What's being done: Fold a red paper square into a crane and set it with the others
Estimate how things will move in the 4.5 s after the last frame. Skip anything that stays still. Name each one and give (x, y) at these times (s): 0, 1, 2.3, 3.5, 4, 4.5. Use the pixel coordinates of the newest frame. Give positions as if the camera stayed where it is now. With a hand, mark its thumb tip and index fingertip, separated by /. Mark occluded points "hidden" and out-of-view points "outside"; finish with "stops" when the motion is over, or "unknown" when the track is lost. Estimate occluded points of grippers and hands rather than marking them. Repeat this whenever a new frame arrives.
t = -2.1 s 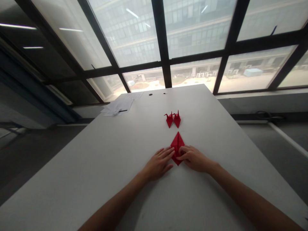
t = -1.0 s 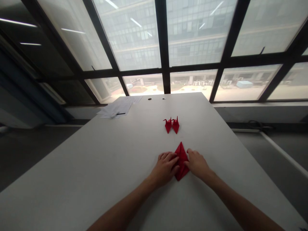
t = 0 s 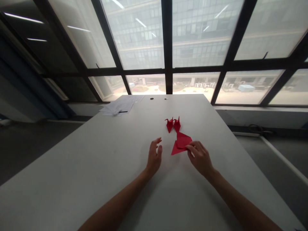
partly folded red origami paper: (181, 144) (180, 154) (176, 157) (177, 159) (174, 158) (174, 159)
left hand: (160, 145)/(161, 139) (170, 158)/(178, 159) (167, 165)/(172, 160) (171, 157)/(175, 156) (170, 152)/(171, 157) (170, 150)/(171, 145)
right hand: (189, 150)/(185, 148) (190, 150)/(188, 146) (189, 156)/(181, 151) (185, 155)/(183, 155) (182, 154)/(180, 153) (180, 155)/(179, 152)

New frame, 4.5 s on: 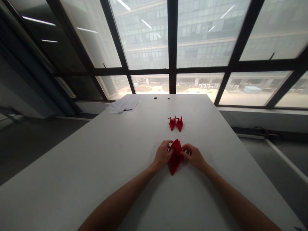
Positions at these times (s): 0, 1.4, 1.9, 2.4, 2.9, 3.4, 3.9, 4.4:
partly folded red origami paper: (176, 156) (181, 156) (183, 160) (183, 163) (182, 161) (182, 164) (180, 169) (184, 171)
left hand: (172, 147)/(174, 142) (181, 164)/(185, 156) (180, 162)/(186, 157) (181, 165)/(184, 159) (181, 158)/(174, 139) (180, 152)/(181, 157) (177, 148)/(180, 153) (179, 151)/(180, 155)
right hand: (182, 152)/(181, 149) (186, 152)/(184, 143) (187, 152)/(185, 145) (187, 159)/(186, 156) (184, 154)/(183, 145) (183, 148)/(181, 149) (179, 151)/(180, 153) (180, 151)/(180, 154)

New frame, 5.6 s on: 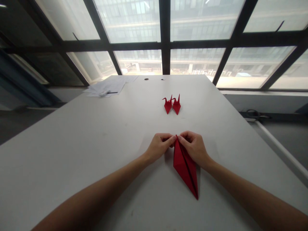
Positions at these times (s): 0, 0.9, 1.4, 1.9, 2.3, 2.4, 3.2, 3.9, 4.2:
partly folded red origami paper: (185, 164) (185, 162) (184, 163) (183, 162) (180, 146) (180, 146) (180, 147) (177, 138) (179, 141)
left hand: (176, 137)/(175, 146) (174, 136)/(175, 142) (175, 135)/(175, 143) (177, 136)/(177, 140) (167, 128)/(168, 131) (167, 128)/(168, 132) (167, 126)/(175, 132) (162, 125)/(160, 119) (181, 152)/(184, 137)
right hand: (178, 136)/(178, 141) (175, 143)/(176, 137) (175, 144)/(176, 134) (175, 143)/(176, 134) (176, 142)/(175, 137) (176, 142)/(175, 137) (176, 144)/(177, 137) (180, 139)/(181, 130) (184, 139)/(181, 130)

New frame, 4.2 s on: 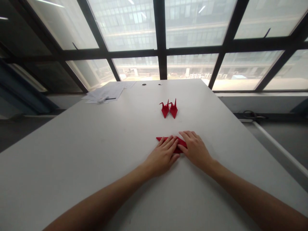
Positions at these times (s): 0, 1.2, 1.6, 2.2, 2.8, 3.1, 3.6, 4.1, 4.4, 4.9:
partly folded red origami paper: (177, 144) (181, 149) (179, 155) (182, 147) (181, 146) (181, 147) (180, 146) (179, 146) (184, 148) (186, 152)
left hand: (179, 155)/(181, 141) (177, 156)/(180, 144) (176, 153)/(183, 145) (175, 154)/(184, 151) (176, 148)/(180, 145) (175, 151)/(181, 152) (182, 172)/(178, 147) (184, 167)/(177, 147) (184, 166)/(181, 149) (182, 163)/(185, 152)
right hand: (181, 142)/(178, 133) (177, 173)/(182, 156) (186, 156)/(180, 156) (186, 154)/(183, 139) (187, 149)/(184, 148) (187, 147)/(183, 148) (185, 156)/(179, 147) (186, 155)/(179, 149) (191, 146)/(185, 143) (193, 148)/(189, 148)

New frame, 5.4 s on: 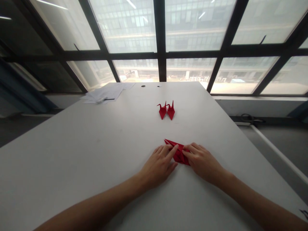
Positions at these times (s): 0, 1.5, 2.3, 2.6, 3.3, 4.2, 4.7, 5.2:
partly folded red origami paper: (180, 153) (177, 153) (178, 153) (177, 152) (185, 159) (182, 155) (179, 152) (178, 150)
left hand: (176, 164)/(180, 149) (171, 152)/(167, 139) (166, 146)/(164, 133) (167, 148)/(164, 135) (179, 175)/(183, 155) (173, 156)/(174, 152) (171, 151)/(172, 152) (173, 154)/(177, 147)
right hand: (188, 157)/(182, 155) (181, 165)/(175, 153) (180, 165)/(175, 152) (181, 164)/(174, 153) (187, 155)/(188, 149) (186, 158)/(183, 155) (183, 157)/(178, 149) (186, 151)/(179, 151)

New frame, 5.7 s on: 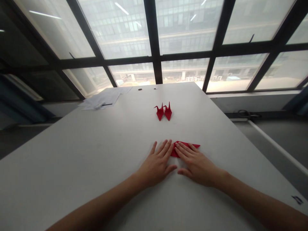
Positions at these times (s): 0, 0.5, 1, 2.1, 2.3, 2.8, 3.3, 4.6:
partly folded red origami paper: (178, 149) (178, 150) (177, 148) (177, 148) (177, 147) (178, 150) (179, 159) (177, 160)
left hand: (176, 168)/(176, 146) (175, 165)/(176, 147) (174, 159)/(178, 147) (173, 169)/(164, 146) (170, 159)/(161, 141) (176, 162)/(178, 154) (174, 160)/(179, 152) (175, 162)/(180, 156)
right hand: (178, 170)/(174, 148) (181, 159)/(177, 145) (182, 150)/(180, 151) (184, 156)/(179, 152) (184, 155)/(178, 152) (180, 161)/(179, 162) (187, 151)/(182, 145) (187, 148)/(180, 147)

